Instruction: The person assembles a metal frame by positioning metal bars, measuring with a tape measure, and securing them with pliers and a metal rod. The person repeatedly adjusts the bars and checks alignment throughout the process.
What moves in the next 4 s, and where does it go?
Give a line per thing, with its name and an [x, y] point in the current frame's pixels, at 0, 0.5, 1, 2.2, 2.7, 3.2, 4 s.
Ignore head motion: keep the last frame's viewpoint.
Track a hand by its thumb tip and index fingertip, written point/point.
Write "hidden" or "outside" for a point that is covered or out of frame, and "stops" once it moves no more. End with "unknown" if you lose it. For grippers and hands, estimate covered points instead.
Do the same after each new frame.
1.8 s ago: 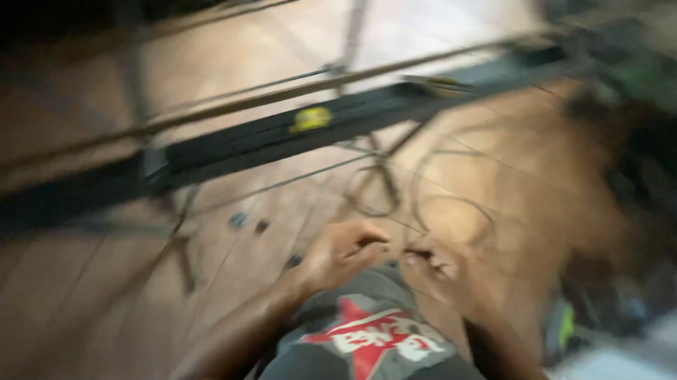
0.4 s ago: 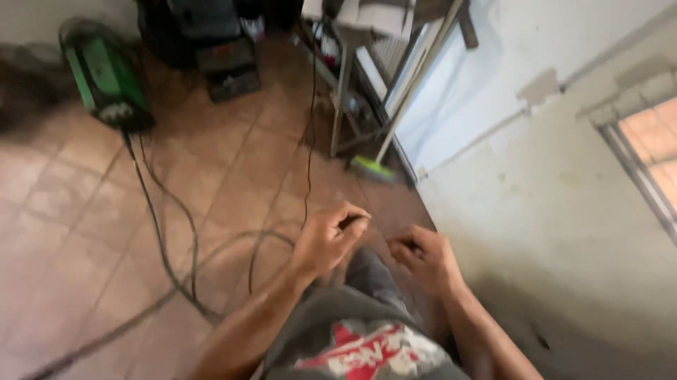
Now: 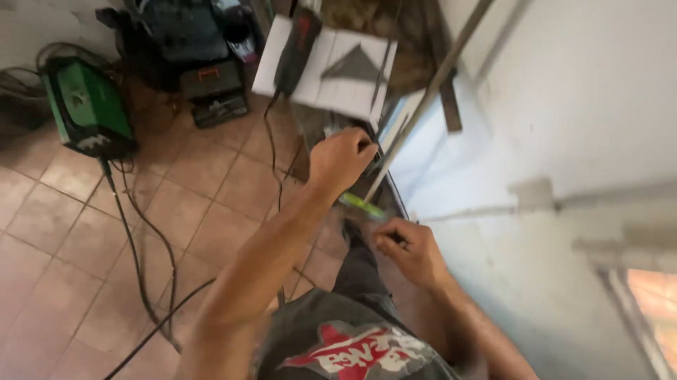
thin pointed metal rod: [382, 76] [386, 36] [374, 242] outside outside outside outside
left hand: [372, 146]/[364, 147] [376, 97]/[367, 105] [305, 309]/[312, 301] outside outside outside outside
right hand: [376, 238]/[376, 235] [398, 164]/[395, 166] [312, 277]/[310, 284] outside outside outside outside

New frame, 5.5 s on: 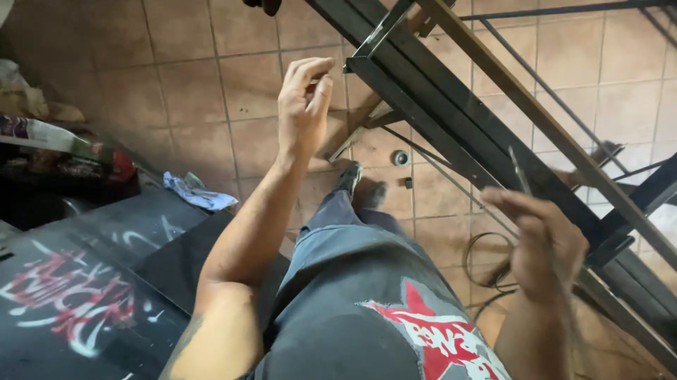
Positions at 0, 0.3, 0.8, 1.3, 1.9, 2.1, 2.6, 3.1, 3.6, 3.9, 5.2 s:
thin pointed metal rod: [550, 253] [547, 243] [423, 147] [390, 141] [392, 131] [390, 130] [389, 128] [386, 133] [425, 253] [505, 362] outside
long black square steel tube: [580, 277] [580, 277] [550, 242] [549, 246] [548, 242] [546, 241] [548, 238] [554, 244] [561, 264] [562, 266] [570, 251]
left hand: [328, 79]/[333, 67] [332, 72]/[337, 64] [342, 53]/[344, 45] [345, 51]/[348, 41] [347, 42]/[340, 43] [346, 42]/[339, 44] [343, 32]/[334, 38] [339, 55]/[347, 31] [367, 84]/[372, 80] [364, 93]/[372, 84] [481, 178]/[481, 149]
right hand: [528, 222]/[505, 198] [494, 179]/[485, 144] [395, 97]/[417, 75] [377, 94]/[402, 73] [382, 101]/[402, 76] [381, 99]/[400, 78] [383, 98]/[400, 77] [381, 99]/[395, 76] [466, 166]/[486, 167] [574, 341]/[568, 334] outside/[658, 324]

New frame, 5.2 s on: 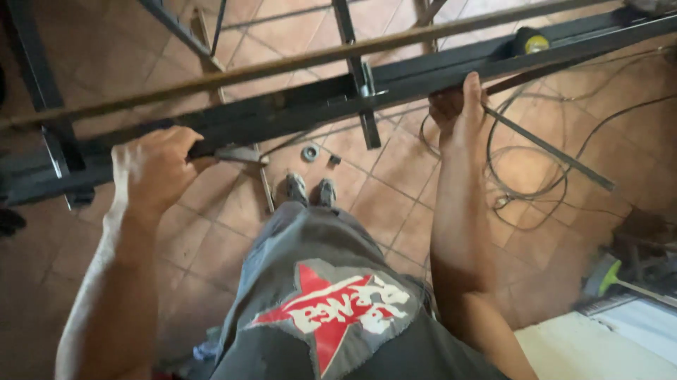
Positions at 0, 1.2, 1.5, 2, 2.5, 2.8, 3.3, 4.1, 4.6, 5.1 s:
thin pointed metal rod: [529, 135] [493, 208] [488, 171] [550, 173] [641, 173] [621, 162] [599, 184] [547, 48] [528, 101] [523, 108]
long black square steel tube: [386, 97] [379, 83] [367, 72] [367, 72] [367, 72] [367, 72] [367, 72] [377, 81] [378, 116] [379, 120]
left hand: [219, 157]/[195, 143] [201, 129]/[184, 108] [246, 104]/[237, 81] [380, 152]/[376, 138] [411, 157]/[410, 149] [457, 158]/[455, 150] [473, 157]/[469, 150] [320, 99]/[309, 81] [319, 139]/[307, 125] [317, 138]/[305, 126]
right hand: [476, 75]/[459, 78] [459, 127]/[438, 117] [486, 136]/[452, 126] [444, 141]/[437, 142] [494, 132]/[479, 133] [529, 124]/[513, 133] [513, 136]/[494, 137] [509, 56]/[526, 30] [503, 91]/[517, 64] [496, 102]/[515, 75]

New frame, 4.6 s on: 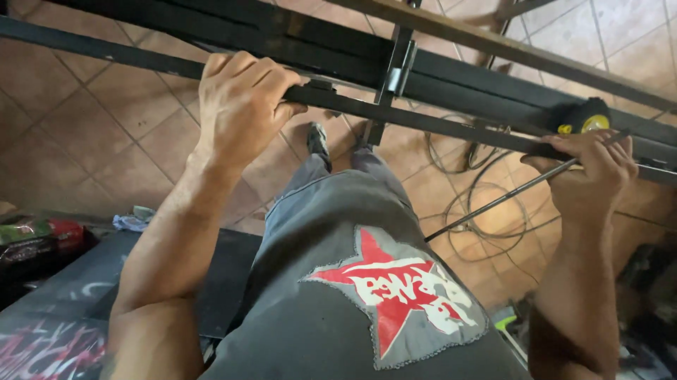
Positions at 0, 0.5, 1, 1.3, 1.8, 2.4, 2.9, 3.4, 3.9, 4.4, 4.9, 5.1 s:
thin pointed metal rod: [534, 183] [525, 185] [520, 185] [522, 182] [521, 181] [579, 148] [573, 135] [540, 180] [523, 190] [520, 186] stops
long black square steel tube: [381, 113] [380, 118] [380, 117] [380, 117] [380, 117] [400, 68] [398, 63] [380, 110] [378, 121] stops
left hand: [303, 103]/[295, 82] [302, 100]/[292, 81] [300, 102]/[288, 83] [300, 103]/[288, 82] [302, 103]/[286, 82] [323, 61]/[315, 33] [325, 49]/[319, 24] [304, 90]/[297, 76] [298, 92]/[291, 89] [309, 98]/[294, 81] stops
right hand: [518, 158]/[549, 140] [506, 164]/[541, 148] [505, 164]/[537, 147] [503, 162]/[537, 145] [503, 162]/[536, 145] [555, 126]/[600, 109] [548, 117]/[583, 102] [522, 159]/[553, 145] [505, 165]/[544, 153] [505, 159]/[541, 149] [507, 159]/[540, 146] [504, 160]/[534, 144]

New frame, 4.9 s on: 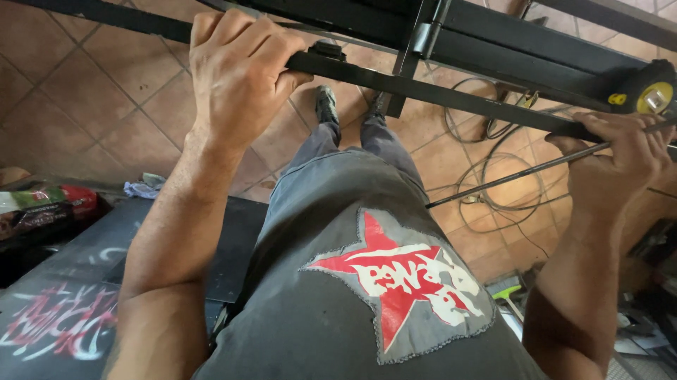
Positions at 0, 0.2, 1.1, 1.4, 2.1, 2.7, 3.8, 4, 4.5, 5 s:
thin pointed metal rod: [555, 161] [556, 161] [543, 230] [546, 227] [539, 213] [544, 203] [570, 84] [565, 88] [580, 83] [601, 86]
long black square steel tube: [400, 85] [400, 87] [403, 85] [398, 83] [396, 83] [395, 82] [411, 45] [408, 44] [411, 48] [414, 54]
left hand: [317, 63]/[300, 42] [317, 65]/[298, 44] [315, 46]/[300, 42] [286, 42]/[298, 44] [296, 41]/[295, 45] [305, 28]/[295, 44] [304, 18]/[305, 34] [297, 12]/[305, 32] [306, 20]/[305, 34] [290, 23]/[305, 39]
right hand: [540, 133]/[582, 119] [537, 134]/[575, 117] [460, 150]/[464, 155] [444, 144]/[447, 149] [441, 127]/[446, 135] [435, 125]/[441, 131] [490, 66]/[475, 80] [476, 72]/[463, 82] [496, 62]/[485, 80] [517, 71]/[498, 87]

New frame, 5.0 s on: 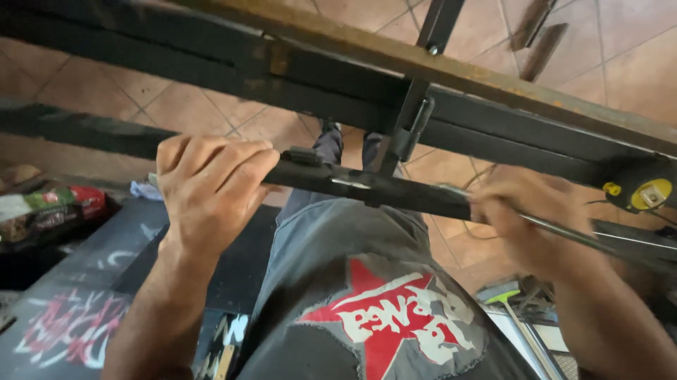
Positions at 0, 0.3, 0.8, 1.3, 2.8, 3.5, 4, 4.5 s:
thin pointed metal rod: [571, 234] [554, 262] [493, 323] [475, 327] outside outside outside outside
long black square steel tube: [381, 190] [380, 197] [362, 238] [460, 264] outside outside stops
left hand: [259, 144]/[275, 158] [258, 161]/[277, 174] [271, 239]/[259, 235] outside/[553, 364] outside outside outside [676, 204]/outside
right hand: [491, 198]/[473, 204] [505, 238]/[532, 232] [452, 275]/[490, 265] [509, 303]/[512, 289] outside outside outside outside

